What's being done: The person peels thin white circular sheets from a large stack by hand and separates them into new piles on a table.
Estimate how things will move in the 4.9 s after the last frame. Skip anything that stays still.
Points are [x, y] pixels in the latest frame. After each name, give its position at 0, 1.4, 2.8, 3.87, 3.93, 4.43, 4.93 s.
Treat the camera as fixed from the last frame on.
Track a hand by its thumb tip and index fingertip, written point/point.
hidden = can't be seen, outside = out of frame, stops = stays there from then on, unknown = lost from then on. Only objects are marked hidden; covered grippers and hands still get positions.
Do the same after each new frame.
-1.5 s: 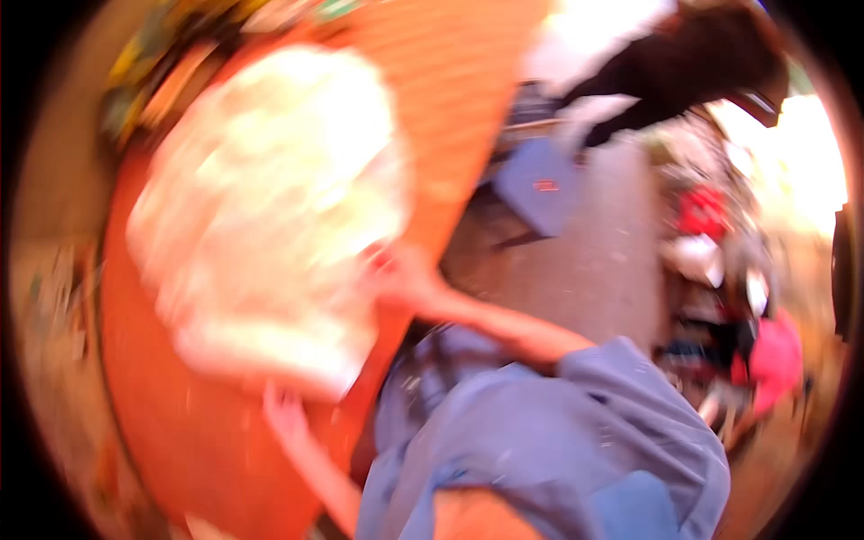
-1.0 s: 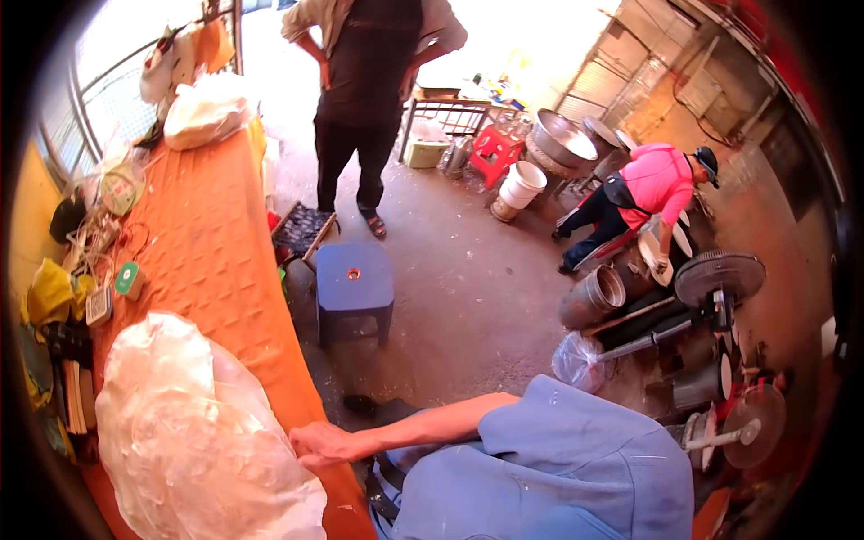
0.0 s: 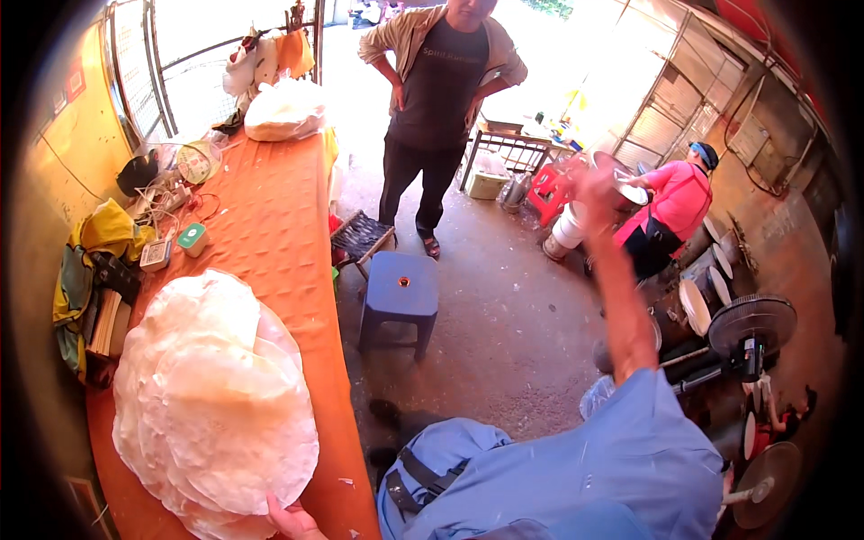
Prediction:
bunch of thin white round sheets: [229, 421] [200, 378] [219, 449] [223, 446] [221, 445] [219, 446] hidden
left hand: [263, 493]/[259, 481] [251, 510]/[250, 500] [264, 511]/[260, 497] [262, 490]/[251, 483] [264, 493]/[255, 486] [290, 505]/[285, 496] [287, 513]/[288, 507]
right hand: [566, 168]/[574, 157] [220, 361]/[228, 357] [275, 450]/[267, 454] [275, 495]/[253, 485] [274, 495]/[252, 484] [179, 353]/[175, 347] unknown

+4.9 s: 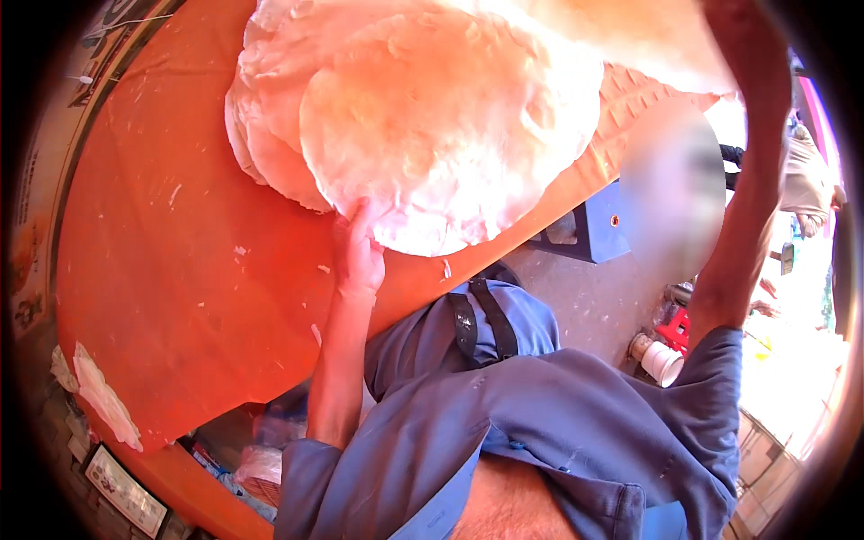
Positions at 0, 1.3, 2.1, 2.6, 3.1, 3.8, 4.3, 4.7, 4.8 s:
bunch of thin white round sheets: hidden [470, 19] [373, 67] [396, 63] [420, 61] [444, 76] [421, 52] stops
left hand: [363, 200]/[371, 198] [314, 185]/[318, 178] [330, 157]/[357, 152] [351, 158]/[367, 154] [371, 158]/[374, 158] [392, 142]/[415, 137] [414, 122]/[426, 117] [400, 125]/[417, 127] [396, 141]/[403, 140]

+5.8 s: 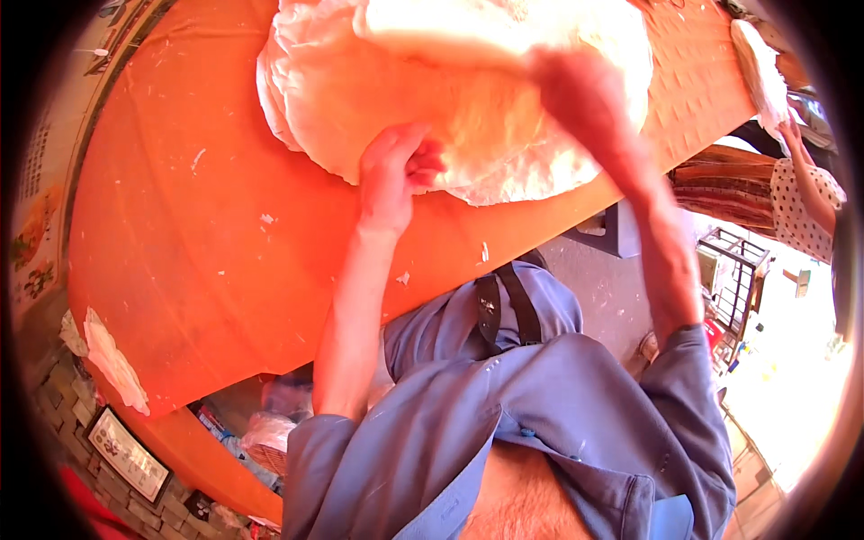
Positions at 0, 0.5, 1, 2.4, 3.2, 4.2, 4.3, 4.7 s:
bunch of thin white round sheets: [486, 24] [453, 50] [405, 79] [410, 128] [401, 138] [403, 155] [334, 178] [269, 241]
left hand: [417, 131]/[426, 132] [360, 177]/[358, 173] [333, 178]/[357, 164] [313, 177]/[303, 165] [288, 174]/[298, 156] [300, 205]/[301, 181] [235, 256]/[235, 233] [236, 310]/[231, 303]
right hand: [551, 78]/[544, 73] [504, 118]/[498, 118] [385, 196]/[386, 177] [500, 74]/[503, 50] [538, 197]/[489, 231] [491, 145]/[478, 65] [398, 151]/[386, 85] [314, 218]/[308, 199]

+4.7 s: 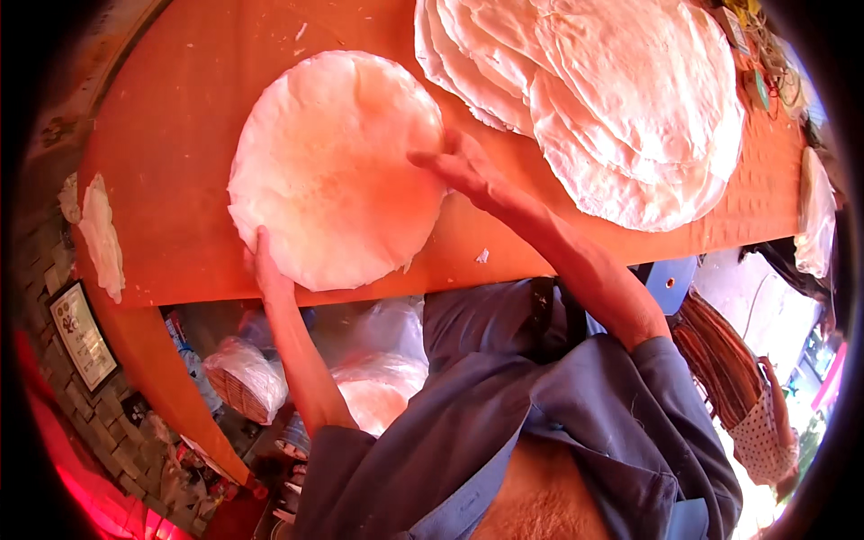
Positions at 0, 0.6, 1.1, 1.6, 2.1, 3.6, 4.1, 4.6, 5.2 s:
bunch of thin white round sheets: [628, 67] [645, 60] [672, 34] [672, 90] [752, 103] [661, 94] [650, 102] [741, 54] outside
left hand: [264, 231]/[258, 222] [236, 240]/[219, 243] [559, 153]/[557, 145] [580, 109]/[590, 103] [560, 131]/[558, 112] [553, 113]/[572, 110] [547, 123]/[559, 113] [556, 96]/[558, 95] [542, 63]/[549, 69]
right hand: [420, 161]/[411, 140] [634, 150]/[650, 125] [705, 106]/[704, 102] [641, 170]/[642, 164] [781, 138]/[779, 125] [640, 194]/[641, 169] [592, 202]/[599, 161] unknown

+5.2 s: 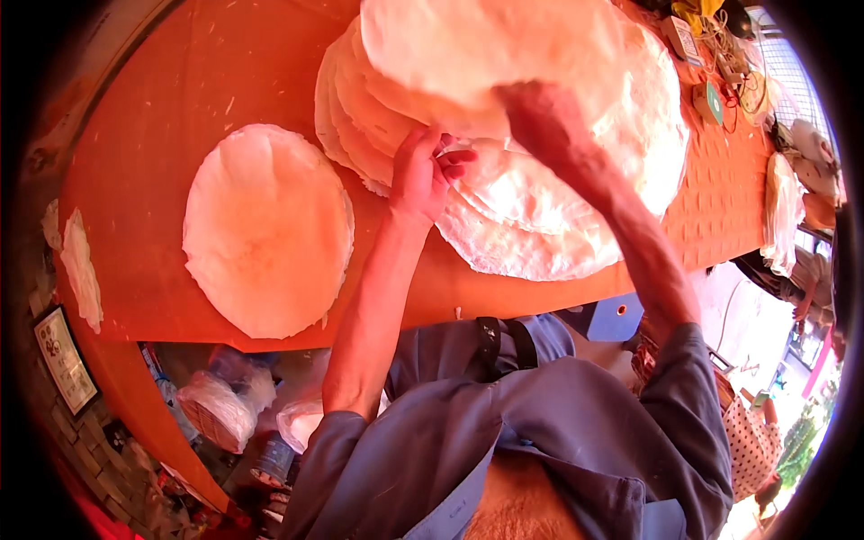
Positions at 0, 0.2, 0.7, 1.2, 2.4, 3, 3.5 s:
bunch of thin white round sheets: [486, 40] [485, 48] [465, 59] [501, 27] [487, 61] [517, 113] hidden
left hand: [431, 125]/[441, 129] [426, 124]/[446, 122] [408, 116]/[433, 126] [437, 148]/[444, 145] [447, 101]/[451, 90] [486, 217]/[497, 209] [441, 242]/[445, 223]
right hand: [519, 103]/[510, 102] [505, 106]/[499, 105] [453, 138]/[461, 102] [578, 50]/[557, 46] [479, 117]/[485, 85] [630, 89]/[635, 99] unknown

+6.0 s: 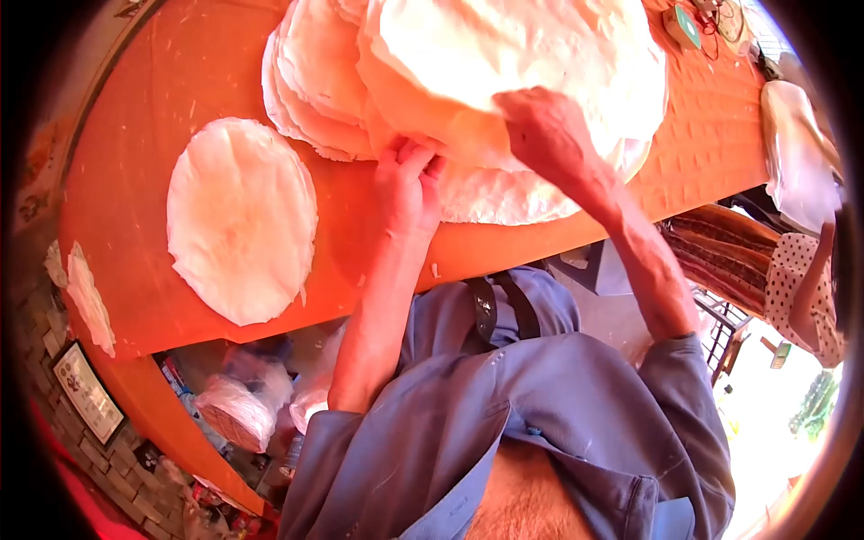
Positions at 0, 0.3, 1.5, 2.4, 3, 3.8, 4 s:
bunch of thin white round sheets: [499, 40] [489, 42] hidden [452, 133] [460, 147] [459, 128] [453, 136]
left hand: [428, 143]/[415, 129] [435, 122]/[431, 108] [376, 191]/[393, 174] [385, 214]/[401, 195] [295, 183]/[313, 148] [335, 160]/[335, 147] [311, 171]/[339, 146]
right hand: [524, 125]/[509, 109] [499, 118]/[494, 111] [632, 67]/[628, 71] [454, 265]/[445, 217] [563, 52]/[541, 33] [564, 68]/[560, 60] [582, 101]/[577, 86]

